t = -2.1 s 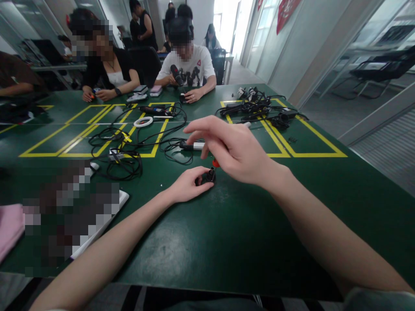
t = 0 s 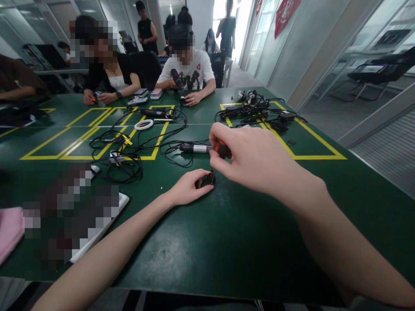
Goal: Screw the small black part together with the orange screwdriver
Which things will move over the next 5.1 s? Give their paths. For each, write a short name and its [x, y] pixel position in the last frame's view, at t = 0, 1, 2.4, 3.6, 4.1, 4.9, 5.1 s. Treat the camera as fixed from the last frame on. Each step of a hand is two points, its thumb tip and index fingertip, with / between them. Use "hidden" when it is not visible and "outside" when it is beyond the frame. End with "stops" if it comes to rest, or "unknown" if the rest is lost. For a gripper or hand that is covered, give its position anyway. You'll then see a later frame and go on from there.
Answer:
right hand: [214, 151]/[212, 147] [214, 150]/[213, 148] [216, 129]/[213, 132] [215, 123]/[218, 140] [214, 120]/[215, 143] [212, 116]/[215, 152] [211, 123]/[217, 150]

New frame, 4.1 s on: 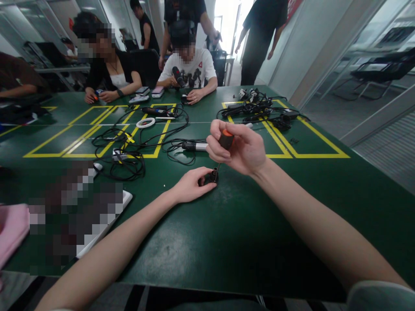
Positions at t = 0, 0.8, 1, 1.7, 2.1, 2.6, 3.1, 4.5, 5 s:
right hand: [219, 117]/[220, 140] [217, 113]/[220, 149] [216, 120]/[222, 148] [208, 118]/[216, 151] [209, 119]/[218, 150] [209, 118]/[216, 152] [210, 118]/[218, 153] [219, 111]/[222, 159] [218, 118]/[215, 148]

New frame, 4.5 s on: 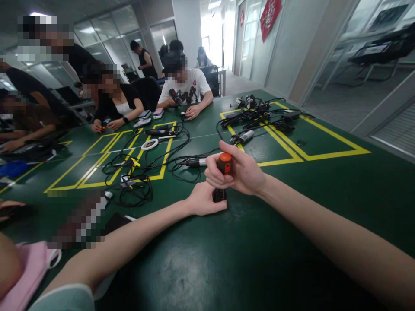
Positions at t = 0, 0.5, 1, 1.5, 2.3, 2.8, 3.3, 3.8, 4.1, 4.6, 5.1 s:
left hand: [225, 201]/[222, 194] [224, 199]/[224, 192] [223, 200]/[222, 194] [226, 206]/[226, 191] [211, 188]/[222, 185] [214, 189]/[222, 193] [216, 195]/[223, 195] [229, 204]/[230, 191] stops
right hand: [214, 134]/[225, 178] [214, 141]/[217, 168] [209, 141]/[214, 165] [210, 137]/[219, 165] [212, 137]/[219, 159] [214, 137]/[221, 164] [215, 132]/[220, 166] [207, 134]/[225, 173] [207, 151]/[215, 165] [210, 140]/[217, 161] [214, 138]/[221, 165]

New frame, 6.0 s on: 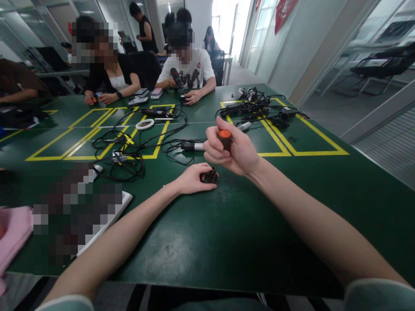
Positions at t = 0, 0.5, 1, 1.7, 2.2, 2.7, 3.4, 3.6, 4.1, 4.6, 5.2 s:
right hand: [208, 113]/[221, 148] [213, 106]/[220, 145] [209, 108]/[219, 145] [209, 107]/[220, 150] [210, 107]/[222, 149] [204, 118]/[214, 152] [215, 103]/[221, 144] [214, 109]/[215, 138] [213, 111]/[214, 142] [212, 110]/[219, 148] [217, 111]/[221, 150]

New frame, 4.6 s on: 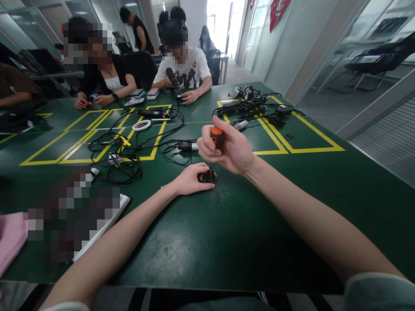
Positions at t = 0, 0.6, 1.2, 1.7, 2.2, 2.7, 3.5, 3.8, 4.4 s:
orange and black screwdriver: [216, 143] [219, 145] [212, 155] [212, 158] [218, 155] [219, 153] [214, 153] stops
right hand: [206, 110]/[215, 148] [211, 111]/[217, 150] [199, 141]/[214, 158] [202, 145]/[216, 153] [210, 147]/[213, 151] [212, 148]/[212, 146] [204, 142]/[201, 140] [211, 148]/[204, 143] [208, 131]/[204, 138]

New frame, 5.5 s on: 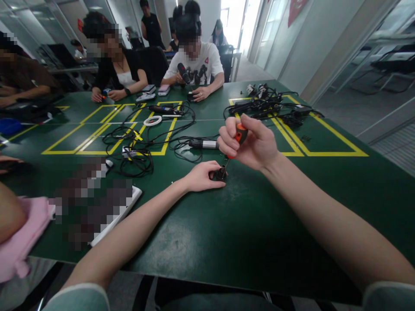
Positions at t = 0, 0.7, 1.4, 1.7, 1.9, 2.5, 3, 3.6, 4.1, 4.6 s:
orange and black screwdriver: [235, 143] [235, 141] [236, 144] [236, 145] [250, 144] [235, 146] [249, 144] [275, 166] [272, 173] [266, 194]
left hand: [225, 186]/[226, 178] [225, 186]/[226, 178] [225, 185]/[225, 178] [225, 185]/[226, 177] [226, 185]/[225, 178] [226, 186]/[227, 177] [227, 186]/[219, 182] [221, 189]/[210, 186] stops
right hand: [237, 102]/[235, 135] [235, 99]/[220, 134] [219, 141]/[227, 143] [224, 127]/[222, 149] [225, 144]/[239, 151] [223, 163]/[230, 150] [229, 153]/[232, 163] [247, 166]/[244, 177] [243, 173]/[241, 183] [237, 185]/[235, 193]

